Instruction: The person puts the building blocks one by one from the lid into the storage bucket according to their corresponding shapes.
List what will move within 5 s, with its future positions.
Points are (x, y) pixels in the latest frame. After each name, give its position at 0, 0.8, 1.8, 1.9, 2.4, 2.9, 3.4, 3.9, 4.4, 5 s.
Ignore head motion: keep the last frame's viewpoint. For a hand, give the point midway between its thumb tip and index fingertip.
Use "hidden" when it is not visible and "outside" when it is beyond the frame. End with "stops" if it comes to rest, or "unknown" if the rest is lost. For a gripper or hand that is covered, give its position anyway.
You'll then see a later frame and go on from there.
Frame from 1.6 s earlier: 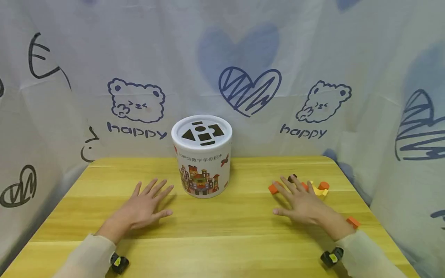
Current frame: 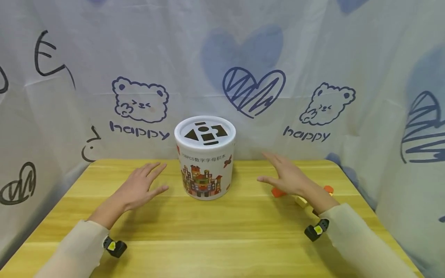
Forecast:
white shape-sorter bucket with lid: (206, 158) (206, 158) (208, 161) (209, 162) (217, 170) (225, 181) (230, 192) stops
left hand: (169, 173) (177, 138) (187, 135) (189, 136) (195, 143) unknown
right hand: (256, 163) (234, 134) (229, 136) (230, 137) (239, 149) (250, 161) (259, 174) (266, 173) (284, 172) (323, 201)

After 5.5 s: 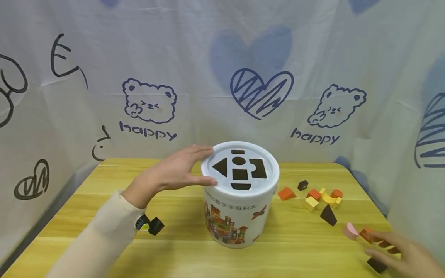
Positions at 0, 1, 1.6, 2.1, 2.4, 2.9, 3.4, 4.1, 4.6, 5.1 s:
dark brown rectangular block: (377, 265) (381, 260) (370, 250) (349, 220) (330, 203) (305, 171) (280, 149) (251, 136) (239, 142) (236, 146)
right hand: (354, 235) (355, 249) (350, 241) (335, 215) (317, 200) (296, 169) (272, 147) (245, 136) (233, 142) (232, 145)

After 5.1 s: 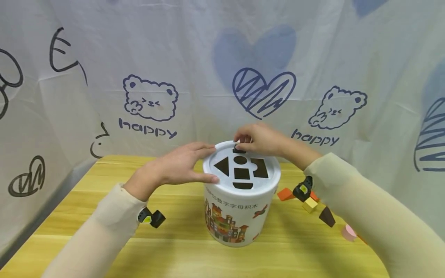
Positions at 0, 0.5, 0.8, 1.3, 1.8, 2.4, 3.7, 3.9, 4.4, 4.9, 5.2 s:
small dark brown block: (302, 186) (302, 186) (302, 186) (302, 186) (302, 186) (302, 186) (300, 187) (301, 185) (303, 176) (297, 160) (288, 150)
right hand: (234, 145) (245, 142) (257, 148) (280, 157) (291, 169) (295, 176) (292, 184) (292, 182) (294, 173) (289, 157) (280, 148)

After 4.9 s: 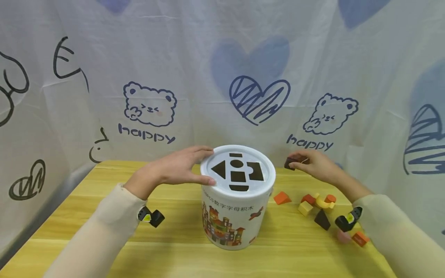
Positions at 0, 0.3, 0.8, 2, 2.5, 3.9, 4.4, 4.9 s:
small dark brown block: (291, 163) (282, 154) (256, 148) (236, 151) hidden hidden hidden hidden
right hand: (284, 161) (275, 152) (251, 146) (231, 152) (240, 149) (294, 181) (305, 200) (311, 211)

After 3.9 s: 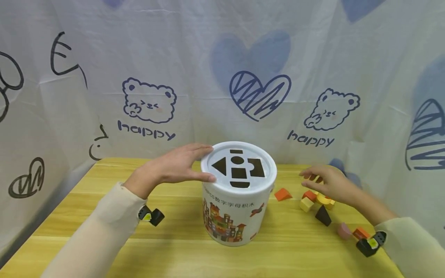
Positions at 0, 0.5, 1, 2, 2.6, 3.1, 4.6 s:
dark brown triangular block: (323, 215) (323, 215) (323, 215) (322, 215) (321, 215) (320, 213) (316, 204)
right hand: (295, 177) (307, 197) (313, 207) (312, 209) (309, 209) (309, 207) (305, 199)

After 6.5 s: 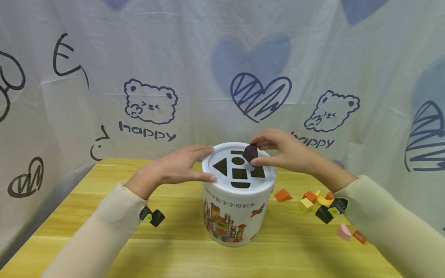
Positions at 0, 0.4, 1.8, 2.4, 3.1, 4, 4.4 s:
dark brown triangular block: (250, 153) (230, 159) hidden hidden hidden hidden hidden
right hand: (248, 154) (228, 158) (229, 162) (259, 157) (289, 170) (300, 194) (298, 199)

